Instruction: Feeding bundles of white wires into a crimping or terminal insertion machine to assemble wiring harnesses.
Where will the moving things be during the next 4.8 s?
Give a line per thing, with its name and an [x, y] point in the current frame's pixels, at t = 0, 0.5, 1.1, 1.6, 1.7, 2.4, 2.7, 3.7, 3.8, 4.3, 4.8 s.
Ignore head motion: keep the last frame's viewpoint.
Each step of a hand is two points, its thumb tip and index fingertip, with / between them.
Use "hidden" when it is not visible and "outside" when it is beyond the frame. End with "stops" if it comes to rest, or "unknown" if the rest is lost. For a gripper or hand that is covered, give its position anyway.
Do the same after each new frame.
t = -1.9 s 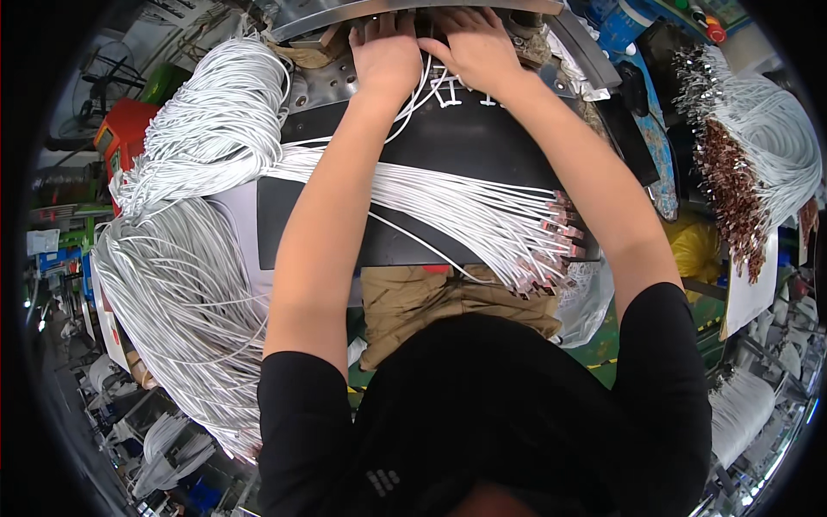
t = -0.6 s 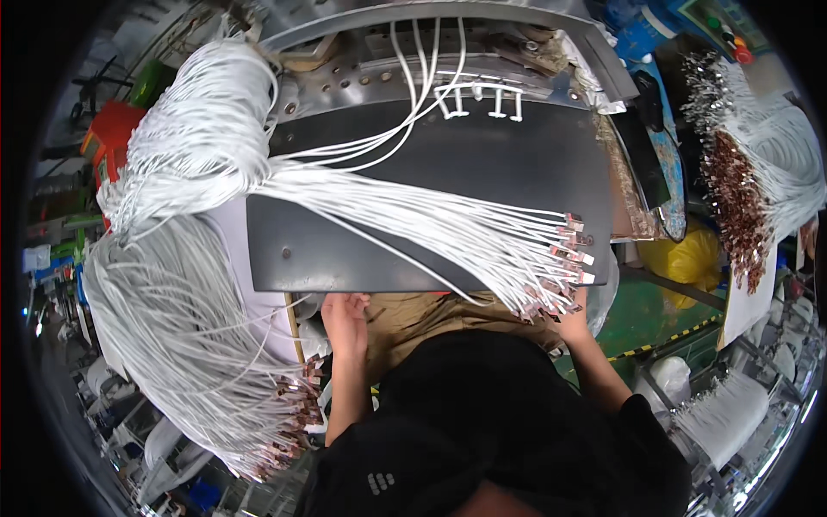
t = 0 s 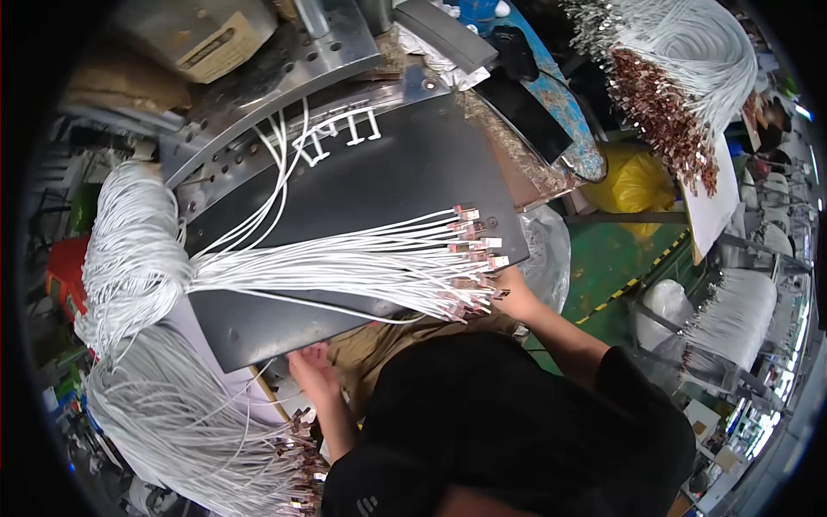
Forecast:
white plastic runner frame: [337, 133] [337, 133] [562, 258] hidden hidden hidden hidden hidden hidden hidden hidden
metal connector holder bar: [355, 107] [355, 107] [355, 107] [355, 107] [355, 107] [355, 107] [355, 107] [355, 107] [355, 107] [335, 114] [349, 129]
small bunch of white cables: hidden hidden [349, 225] [294, 167] [335, 182] [306, 202] [323, 205] [366, 252] [370, 232] [317, 208] [332, 209]
left hand: [289, 340]/[300, 335] [402, 257]/[373, 219] [241, 266]/[241, 239] [210, 243]/[208, 237] [280, 237]/[267, 224] [256, 224]/[254, 217] [296, 205]/[293, 200] [373, 239]/[389, 251] [377, 218]/[393, 228] [315, 151]/[329, 144] [356, 173]/[357, 174]
right hand: [468, 284]/[466, 257] [420, 187]/[407, 177] [569, 241]/[553, 247] [563, 214]/[558, 209] [576, 198]/[573, 187] [370, 189]/[351, 171] [372, 180]/[359, 163] [382, 148]/[371, 136] [364, 161]/[351, 147] [372, 132]/[361, 112] [371, 139]/[354, 134]

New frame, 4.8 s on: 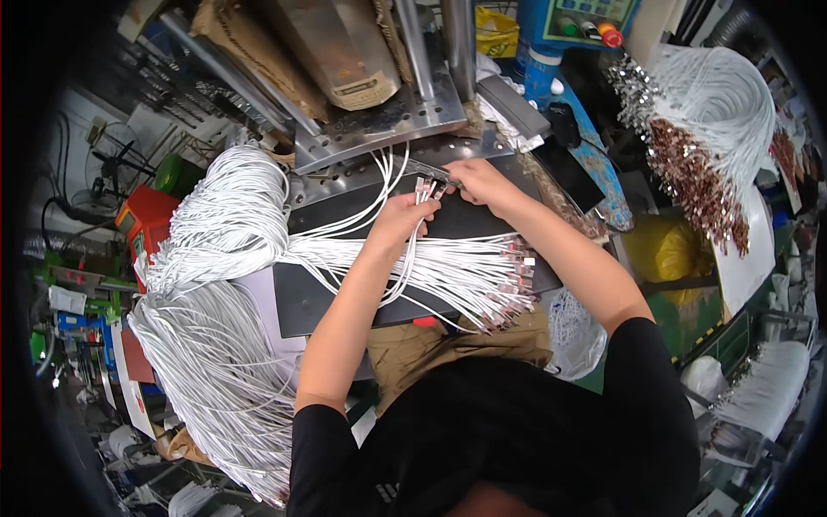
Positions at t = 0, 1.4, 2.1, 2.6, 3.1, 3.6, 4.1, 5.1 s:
white plastic runner frame: hidden hidden hidden hidden hidden [408, 158] [415, 174] [415, 174]
metal connector holder bar: [437, 172] [447, 178] [444, 184] [437, 203] [437, 203] [437, 203] [411, 180] hidden
small bunch of white cables: [389, 174] [389, 174] [389, 174] [387, 166] [363, 156] [316, 245] hidden hidden
small bunch of white cables: [417, 222] [428, 226] [435, 229] [440, 246] [440, 246] [440, 246] [420, 218] [384, 186]
left hand: [437, 206]/[437, 207] [431, 201]/[435, 210] [425, 194]/[430, 209] [377, 145]/[386, 156] [371, 173]/[373, 174] [355, 238]/[351, 238] [440, 249]/[434, 244] [377, 147]/[374, 144]
right hand: [452, 182]/[439, 178] [449, 197]/[454, 185] [460, 200]/[460, 192] [423, 114]/[424, 101] [405, 84]/[409, 70] [427, 139]/[427, 118] [452, 177]/[449, 167] [391, 130]/[389, 116]

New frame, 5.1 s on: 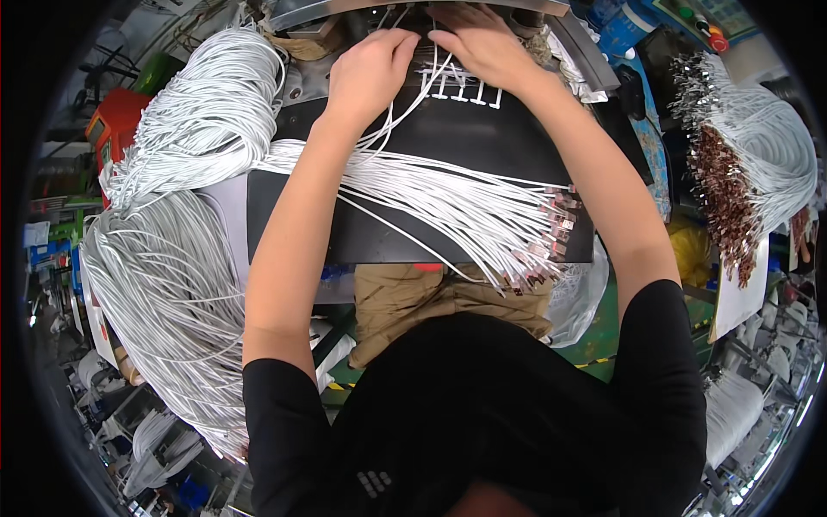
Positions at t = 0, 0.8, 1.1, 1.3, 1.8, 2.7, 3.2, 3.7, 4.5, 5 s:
white plastic runner frame: [461, 88] [461, 88] [461, 88] [461, 88] [461, 88] [461, 88] [461, 88] [461, 88] [626, 256] hidden
small bunch of white cables: hidden hidden hidden hidden hidden hidden hidden hidden [440, 155] [409, 92]
left hand: [417, 43]/[410, 40] [402, 34]/[403, 12] [406, 32]/[403, 8] [407, 34]/[403, 9] [408, 28]/[404, 2] [329, 266]/[339, 273] [334, 270]/[339, 271] [371, 277]/[374, 280] [353, 155]/[359, 126] [279, 105]/[282, 100]
right hand: [438, 29]/[436, 15] [420, 31]/[427, 4] [446, 41]/[455, 8] [437, 43]/[443, 8] [439, 34]/[446, 21] [537, 288]/[549, 268] [536, 297]/[541, 267] [560, 277]/[556, 274] [620, 230]/[608, 245] [588, 255]/[586, 251]

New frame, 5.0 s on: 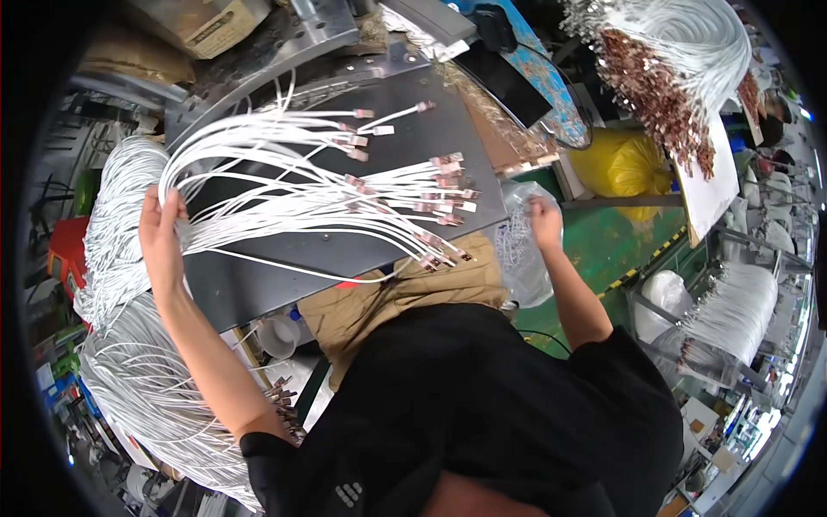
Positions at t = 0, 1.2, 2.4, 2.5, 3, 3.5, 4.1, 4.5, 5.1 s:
metal connector holder bar: [323, 90] [323, 90] [323, 90] [323, 90] [323, 90] [328, 91] [339, 100] [345, 98] [352, 100]
small bunch of white cables: [278, 129] [323, 147] [318, 129] [350, 135] [345, 175] [324, 154] [343, 161] stops
left hand: [174, 195]/[176, 188] [272, 191]/[270, 190] [286, 154]/[281, 165] [312, 179]/[313, 190] [349, 151]/[367, 158] [327, 122]/[336, 124] [355, 131]/[363, 135] [341, 126]/[353, 135] [340, 130]/[349, 137]
right hand: [534, 203]/[532, 201] [369, 131]/[350, 95] [366, 137]/[357, 134] [407, 99]/[396, 89] [354, 112]/[352, 118] [356, 98]/[343, 77] [361, 105]/[358, 97] [367, 107]/[359, 103] [364, 117]/[364, 105]

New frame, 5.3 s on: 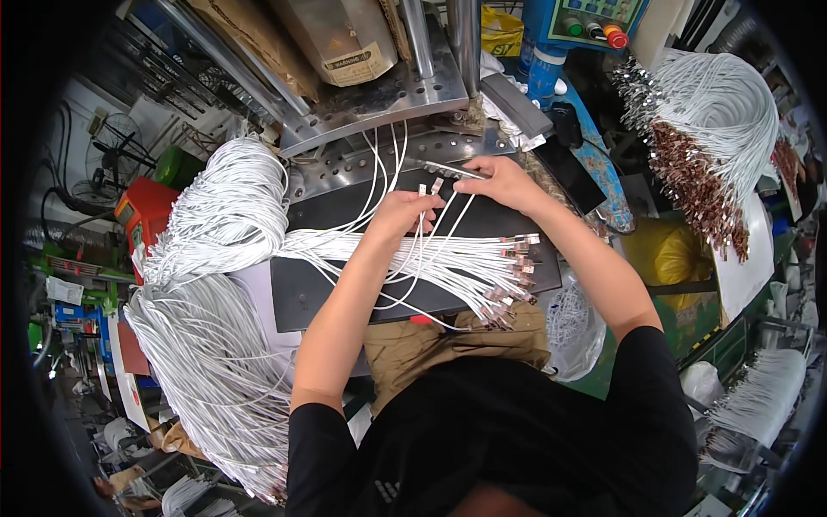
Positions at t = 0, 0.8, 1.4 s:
metal connector holder bar: [452, 169] [444, 185] [442, 192]
small bunch of white cables: [386, 164] [386, 164] [371, 153]
small bunch of white cables: [434, 217] [435, 228] [448, 235]
left hand: [439, 198]/[440, 206] [428, 204]/[426, 215] [400, 139]/[409, 152]
right hand: [461, 188]/[461, 178] [459, 206]/[459, 189] [410, 84]/[412, 69]

